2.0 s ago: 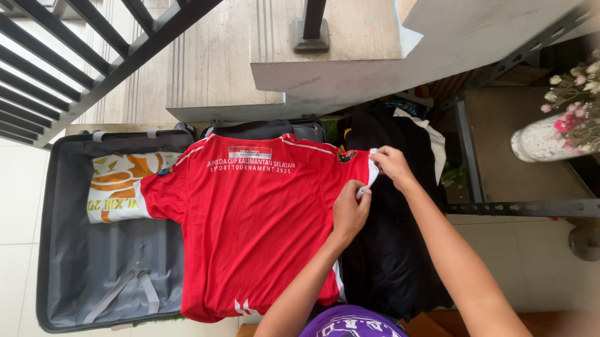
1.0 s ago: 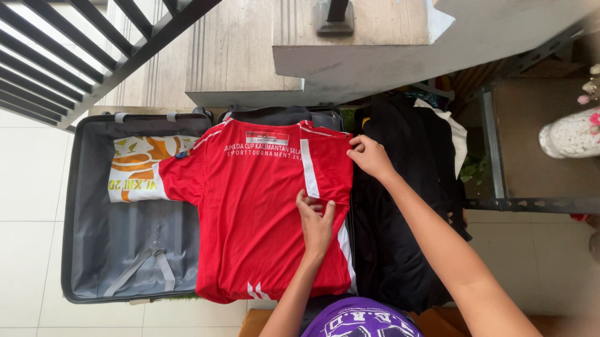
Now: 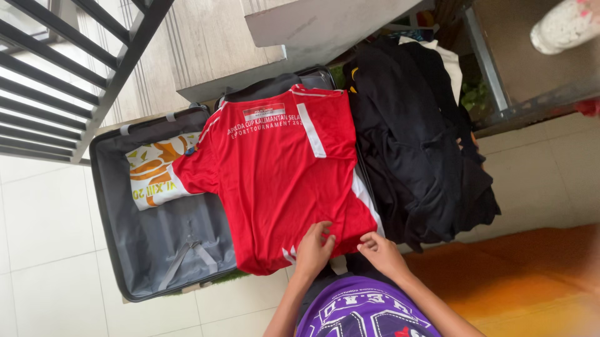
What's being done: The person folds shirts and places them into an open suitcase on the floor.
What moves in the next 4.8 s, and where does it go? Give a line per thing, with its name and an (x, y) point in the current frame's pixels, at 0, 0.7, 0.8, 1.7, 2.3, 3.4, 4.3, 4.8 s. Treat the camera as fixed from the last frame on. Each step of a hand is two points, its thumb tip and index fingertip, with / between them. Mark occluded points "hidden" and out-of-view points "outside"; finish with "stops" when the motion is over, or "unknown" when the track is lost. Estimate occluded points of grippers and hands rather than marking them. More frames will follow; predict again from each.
red and white sports jersey: (291, 180) (280, 181) (282, 180) (287, 190) (287, 189) (293, 185) (266, 182) (273, 179)
left hand: (333, 238)/(330, 225) (231, 248)/(229, 249) (228, 250)/(226, 252) (236, 252)/(233, 248) (229, 239)/(231, 234) (224, 197)/(222, 195) (240, 195)/(235, 178) (238, 205)/(234, 193)
right hand: (359, 246)/(362, 240) (377, 226)/(376, 230) (387, 225)/(382, 229) (374, 242)/(376, 236) (296, 234)/(295, 231) (181, 198)/(190, 171) (244, 146)/(248, 126) (222, 176)/(220, 166)

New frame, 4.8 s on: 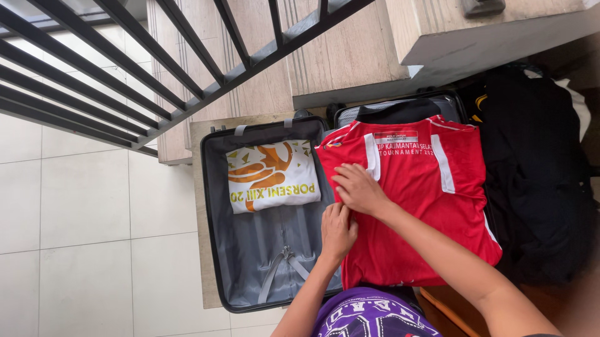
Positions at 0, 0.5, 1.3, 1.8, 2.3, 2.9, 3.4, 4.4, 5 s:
red and white sports jersey: (409, 201) (408, 207) (402, 209) (427, 216) (427, 216) (427, 216) (427, 216) (408, 215) (402, 208)
left hand: (352, 221)/(350, 208) (352, 225)/(348, 205) (343, 247)/(332, 239) (422, 264)/(417, 241) (369, 264)/(351, 244) (377, 284)/(377, 262) (404, 310)/(403, 296) (442, 285)/(438, 273) (505, 252)/(483, 240)
right hand: (337, 189)/(333, 177) (376, 204)/(380, 187) (389, 256)/(393, 228) (424, 266)/(428, 240) (456, 265)/(465, 242) (463, 273)/(474, 255) (475, 263)/(490, 243) (478, 215)/(481, 202) (467, 153)/(463, 142)

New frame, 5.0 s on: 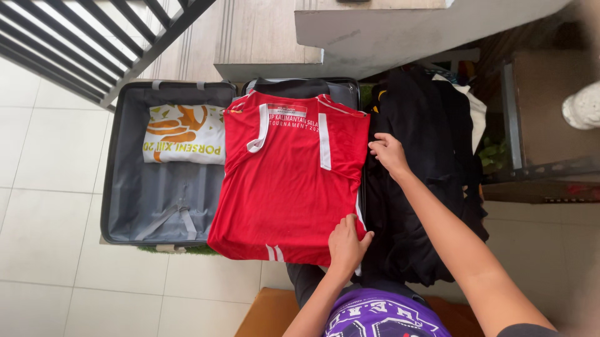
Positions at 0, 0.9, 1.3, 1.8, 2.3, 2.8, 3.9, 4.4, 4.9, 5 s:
left hand: (372, 233)/(355, 218) (287, 206)/(268, 193) (268, 185)/(256, 168) (278, 197)/(277, 175) (275, 192)/(275, 169) (287, 199)/(285, 174) (256, 162)/(250, 149) (324, 135)/(338, 114) (348, 118)/(356, 101) (349, 118)/(357, 101)
right hand: (371, 144)/(375, 136) (322, 181)/(317, 158) (284, 191)/(282, 167) (277, 210)/(281, 186) (295, 201)/(313, 179) (313, 211)/(336, 190) (314, 208)/(333, 188) (337, 160)/(352, 143) (329, 174)/(350, 153) (329, 177)/(349, 156)

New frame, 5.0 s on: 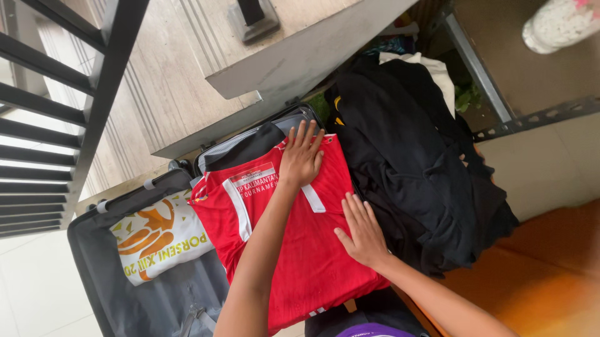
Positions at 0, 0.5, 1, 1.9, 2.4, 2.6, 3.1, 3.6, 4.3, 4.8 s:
left hand: (322, 151)/(321, 129) (321, 153)/(320, 131) (276, 157)/(268, 133) (272, 153)/(265, 130) (247, 184)/(237, 161) (246, 181)/(237, 159) (227, 198)/(208, 180) (227, 207)/(207, 191) (249, 214)/(239, 192) (251, 212)/(241, 190)
right hand: (335, 229)/(345, 197) (315, 213)/(324, 183) (268, 202)/(274, 173) (268, 228)/(269, 205) (254, 261)/(246, 240) (255, 270)/(247, 250) (249, 266)/(239, 245) (250, 265)/(240, 245) (254, 226)/(253, 199) (267, 263)/(266, 235)

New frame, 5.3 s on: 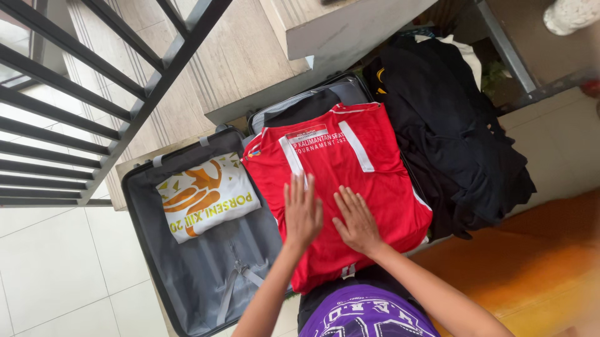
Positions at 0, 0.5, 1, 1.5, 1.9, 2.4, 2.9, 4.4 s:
red and white sports jersey: (339, 190) (339, 190) (339, 190) (339, 190) (339, 190) (339, 190) (339, 190) (326, 192)
left hand: (318, 201)/(309, 176) (300, 231)/(275, 223) (299, 237)/(280, 229) (325, 250)/(306, 232) (345, 254)/(327, 237) (349, 256)/(331, 240) (359, 254)/(337, 243) (406, 218)/(407, 218)
right hand: (335, 218)/(339, 191) (350, 244)/(346, 219) (363, 239)/(361, 213) (388, 233)/(385, 209) (390, 240)/(392, 216) (392, 244)/(393, 219) (404, 238)/(400, 220) (361, 105)/(366, 102)

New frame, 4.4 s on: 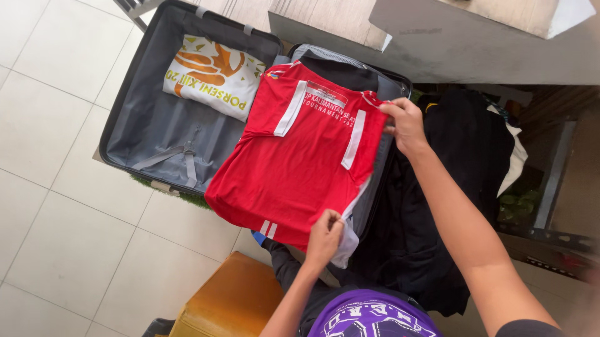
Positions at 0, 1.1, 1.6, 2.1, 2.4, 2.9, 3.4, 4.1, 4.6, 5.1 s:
red and white sports jersey: (302, 156) (309, 155) (312, 156) (312, 161) (312, 155) (309, 153) (309, 155) (310, 152) (314, 152) (302, 167)
left hand: (341, 221)/(341, 222) (329, 245)/(317, 239) (328, 245)/(327, 244) (322, 239)/(316, 243) (316, 233)/(322, 235) (307, 241)/(314, 241) (309, 243)/(317, 245) (310, 243)/(313, 243) (268, 228)/(271, 223) (227, 192)/(220, 178)
right hand: (383, 107)/(389, 108) (364, 250)/(363, 245) (329, 252)/(334, 252) (305, 273)/(307, 273) (325, 267)/(327, 264) (324, 253)/(339, 245) (345, 257)/(340, 256) (330, 262)/(336, 255) (326, 259)/(329, 255) (298, 227)/(298, 223)

